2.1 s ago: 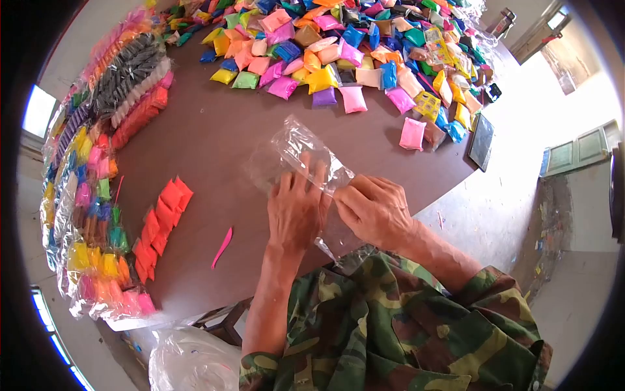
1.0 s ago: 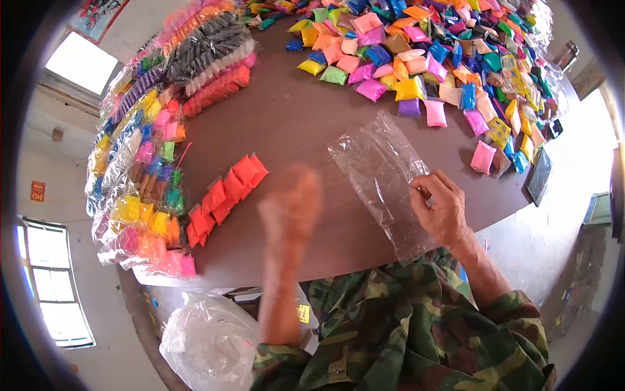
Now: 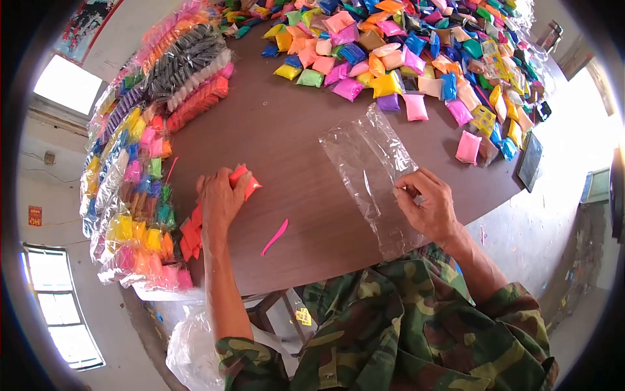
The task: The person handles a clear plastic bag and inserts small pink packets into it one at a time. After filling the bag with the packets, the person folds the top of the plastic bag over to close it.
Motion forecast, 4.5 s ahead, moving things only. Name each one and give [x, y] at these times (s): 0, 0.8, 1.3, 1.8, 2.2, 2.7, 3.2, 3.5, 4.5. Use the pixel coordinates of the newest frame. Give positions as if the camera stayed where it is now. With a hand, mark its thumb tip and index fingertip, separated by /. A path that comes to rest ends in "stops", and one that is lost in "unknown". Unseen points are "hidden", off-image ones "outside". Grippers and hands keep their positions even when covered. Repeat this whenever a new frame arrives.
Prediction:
clear plastic bag: [374, 178] [376, 179] [386, 175] [395, 168] [393, 172] [393, 173] [393, 175] [394, 174] [405, 172]
pair of red-pink packets: [245, 182] [343, 180] [393, 211] [411, 211] [413, 214] [411, 209] [413, 214] [418, 213] [429, 219]
left hand: [248, 177]/[232, 176] [356, 183]/[329, 171] [397, 226]/[387, 200] [409, 222]/[408, 194] [405, 226]/[407, 197] [402, 227]/[406, 206] [403, 233]/[404, 216] [408, 232]/[405, 207] [412, 233]/[419, 211]
right hand: [401, 191]/[400, 185] [398, 190]/[400, 184] [428, 191]/[427, 178] [435, 201]/[436, 179] [427, 199]/[427, 176] [424, 198]/[424, 182] [424, 197]/[423, 182] [427, 197]/[424, 183] [441, 195]/[439, 180]

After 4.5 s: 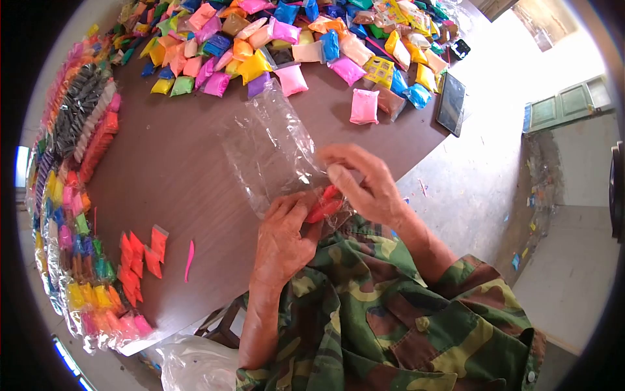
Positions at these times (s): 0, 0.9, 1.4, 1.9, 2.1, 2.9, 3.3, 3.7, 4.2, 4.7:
clear plastic bag: [283, 158] [273, 164] [281, 161] [238, 182] [244, 174] [250, 176] [251, 171] [248, 181] stops
pair of red-pink packets: [326, 203] [318, 217] [327, 208] [283, 222] [295, 211] [290, 209] stops
left hand: [315, 222]/[315, 196] [318, 222]/[320, 205] [317, 221]/[316, 203] [281, 232]/[278, 207] [288, 227]/[285, 201] [254, 192]/[259, 169] [269, 185]/[277, 164] [235, 200]/[219, 180] [157, 269]/[143, 259] [157, 248]/[143, 237]
right hand: [330, 173]/[324, 155] [297, 168]/[302, 166] [327, 176]/[319, 163] [275, 191]/[268, 174] [294, 184]/[291, 170] [295, 184]/[292, 166] [293, 184]/[291, 156] [292, 186]/[290, 159] stops

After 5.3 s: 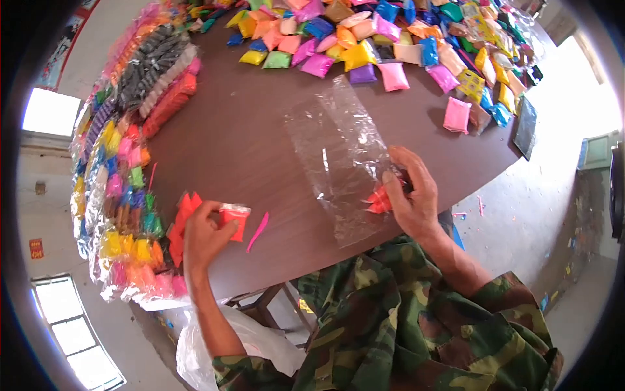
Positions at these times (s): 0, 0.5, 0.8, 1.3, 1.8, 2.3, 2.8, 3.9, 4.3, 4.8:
clear plastic bag: [344, 163] [345, 153] [343, 155] [349, 153] [352, 153] [347, 162] stops
pair of red-pink packets: [232, 221] [361, 169] [361, 176] [375, 176] [382, 178] [374, 176] stops
pair of red-pink packets: [189, 204] [189, 204] [189, 204] [189, 204] [189, 204] [189, 204] [205, 210] [222, 224] [221, 221] [222, 226]
left hand: [232, 223]/[222, 210] [353, 181]/[349, 162] [349, 189]/[346, 163] [367, 189]/[365, 165] [376, 184]/[376, 163] [254, 194]/[237, 179] [197, 208]/[191, 208] [224, 218]/[215, 214] [225, 227]/[211, 211] [227, 236]/[212, 223]

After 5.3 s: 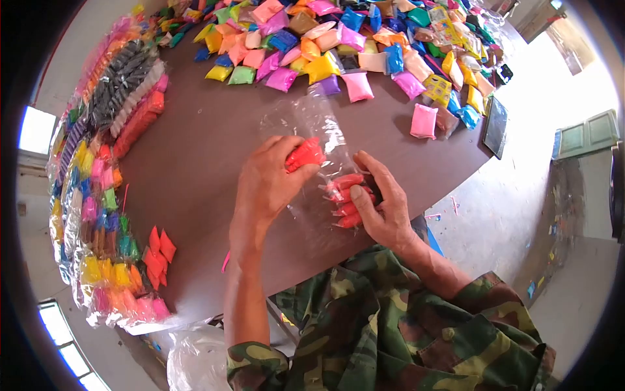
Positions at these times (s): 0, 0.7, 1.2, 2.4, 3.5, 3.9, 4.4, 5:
clear plastic bag: [317, 176] [323, 167] [320, 170] [320, 170] [319, 170] [324, 171] [328, 164] [327, 162]
pair of red-pink packets: [305, 154] [335, 166] [339, 166] [340, 167] [336, 166] [337, 165] [343, 169] [345, 169]
pair of red-pink packets: [161, 243] [161, 243] [161, 243] [162, 249] [181, 234] [313, 143] [330, 143] [335, 142]
left hand: [309, 167]/[298, 142] [333, 174]/[332, 152] [333, 170]/[327, 154] [171, 254]/[164, 253] [182, 243]/[168, 221] [311, 157]/[304, 132] [324, 157]/[321, 129] [319, 137]/[316, 127]
right hand: [355, 190]/[363, 157] [354, 168]/[358, 145] [352, 164]/[353, 147] [352, 161]/[354, 144] [354, 163]/[354, 145] [353, 164]/[355, 143] [353, 133]/[348, 117] [352, 131]/[349, 114]

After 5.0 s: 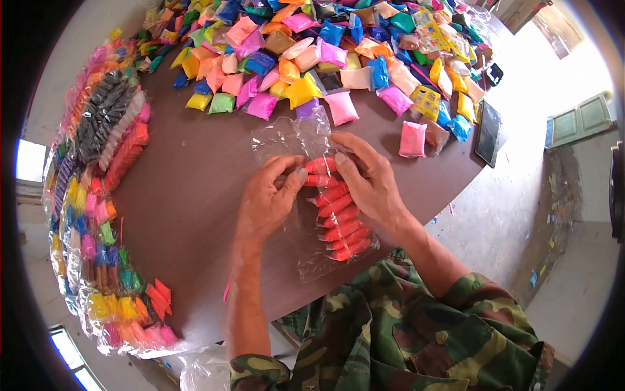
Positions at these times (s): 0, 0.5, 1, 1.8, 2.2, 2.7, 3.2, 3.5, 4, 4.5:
pair of red-pink packets: [320, 173] [321, 177] [312, 185] [311, 191] stops
pair of red-pink packets: [159, 292] [159, 292] [159, 292] [172, 292] [163, 289] [164, 288] [167, 282] [171, 280] [186, 285] [187, 289]
left hand: [304, 171]/[300, 159] [309, 169]/[307, 170] [281, 194]/[276, 178] [164, 287]/[161, 285] [154, 286]/[155, 288] [152, 289]/[157, 292] [159, 282]/[164, 286] [163, 282]/[165, 286] [177, 290]/[166, 282] [192, 293]/[179, 281]

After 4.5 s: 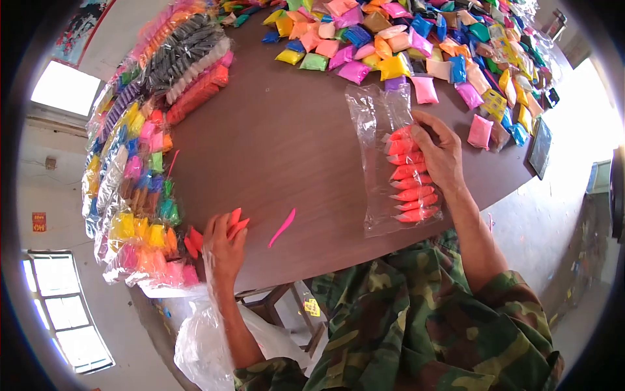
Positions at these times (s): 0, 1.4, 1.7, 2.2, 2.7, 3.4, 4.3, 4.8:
clear plastic bag: [394, 161] [403, 147] [403, 149] [410, 150] [411, 154] [413, 154] [415, 159] [405, 164]
pair of red-pink packets: [416, 209] [423, 198] [421, 196] [421, 203] [421, 205] [423, 210] [427, 215] [424, 220]
pair of red-pink packets: [412, 188] [418, 180] [417, 177] [418, 184] [418, 186] [420, 192] [423, 196] [421, 199]
pair of red-pink packets: [408, 165] [412, 161] [413, 158] [418, 164] [418, 166] [422, 174] stops
pair of red-pink packets: [401, 142] [404, 140] [409, 137] [419, 144] [418, 144] [426, 154] [420, 152] [417, 154]
pair of red-pink packets: [236, 224] [382, 117] [395, 115] [406, 122] [412, 120] [427, 137] [414, 130] [413, 131]
left hand: [239, 231]/[229, 215] [381, 128]/[375, 106] [395, 128]/[394, 104] [409, 131]/[410, 122] [407, 116]/[410, 102] [418, 119]/[419, 116] [413, 107]/[407, 101] [246, 195]/[233, 191]
right hand: [414, 129]/[412, 115] [408, 129]/[418, 118] [414, 119]/[417, 118] [425, 110]/[427, 101] [430, 108]/[429, 105] [423, 105]/[424, 104] [419, 108]/[421, 105] [420, 108]/[419, 100]

